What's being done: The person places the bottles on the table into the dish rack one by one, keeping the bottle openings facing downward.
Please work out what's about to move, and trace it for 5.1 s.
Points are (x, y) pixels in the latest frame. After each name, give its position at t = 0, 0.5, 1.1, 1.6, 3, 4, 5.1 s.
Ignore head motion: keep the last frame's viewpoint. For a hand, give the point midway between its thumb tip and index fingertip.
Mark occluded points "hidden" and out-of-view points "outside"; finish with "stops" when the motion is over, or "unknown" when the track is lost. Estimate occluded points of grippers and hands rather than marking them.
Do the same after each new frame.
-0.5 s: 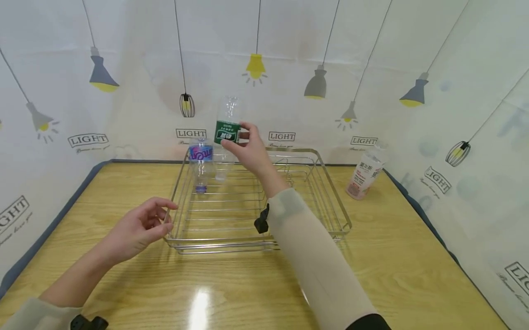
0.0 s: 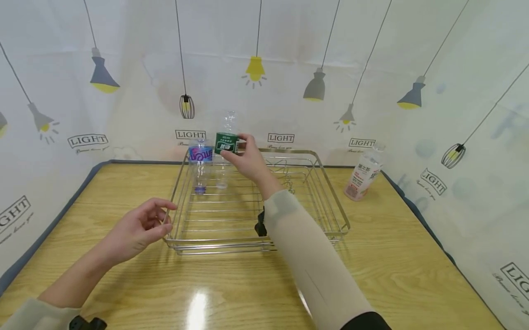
right hand: (232, 144) (233, 147) (232, 151) (232, 153) (235, 125) (307, 145) (379, 156)

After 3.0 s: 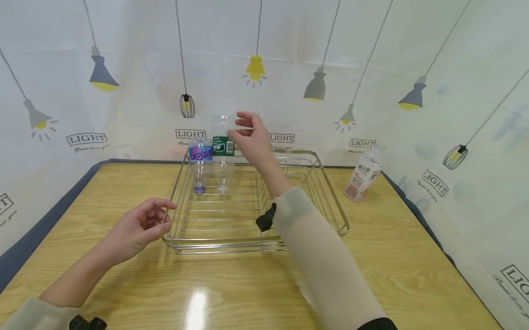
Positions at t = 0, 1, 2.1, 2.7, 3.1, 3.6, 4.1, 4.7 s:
pink and white peach tea bottle: (365, 173) (365, 173) (365, 173) (364, 173) (364, 172) (364, 172) (366, 164) (357, 150)
right hand: (235, 125) (307, 145) (380, 157) (372, 162) (370, 162) (371, 160) (372, 152) (365, 138)

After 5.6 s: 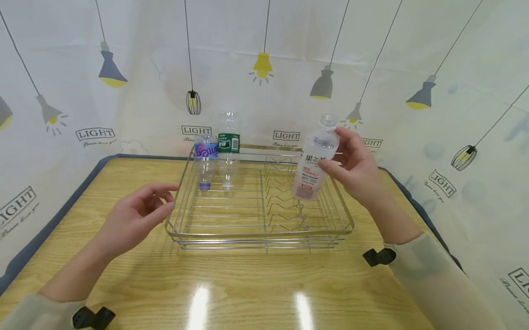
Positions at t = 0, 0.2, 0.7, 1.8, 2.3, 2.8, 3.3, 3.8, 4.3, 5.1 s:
pink and white peach tea bottle: (316, 161) (298, 170) (273, 178) (256, 174) (252, 174) (256, 175) (253, 180) (258, 180) (254, 170) (255, 167)
left hand: (183, 197) (202, 191) (247, 169) (245, 165) (232, 169) (230, 173) (253, 183) (254, 183) (247, 167) (248, 165)
right hand: (321, 149) (304, 156) (281, 164) (277, 173) (283, 179) (289, 175) (282, 176) (279, 170) (279, 160) (265, 164)

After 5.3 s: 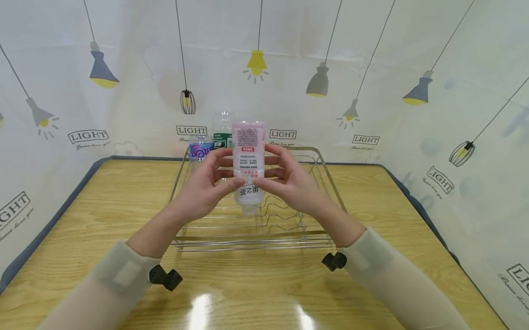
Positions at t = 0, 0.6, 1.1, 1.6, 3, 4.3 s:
pink and white peach tea bottle: (249, 166) (251, 166) (258, 160) (261, 149) (232, 112) (248, 136)
left hand: (243, 165) (235, 169) (201, 182) (176, 195) (179, 211) (178, 212)
right hand: (259, 163) (260, 164) (266, 160) (270, 149) (240, 113) (255, 134)

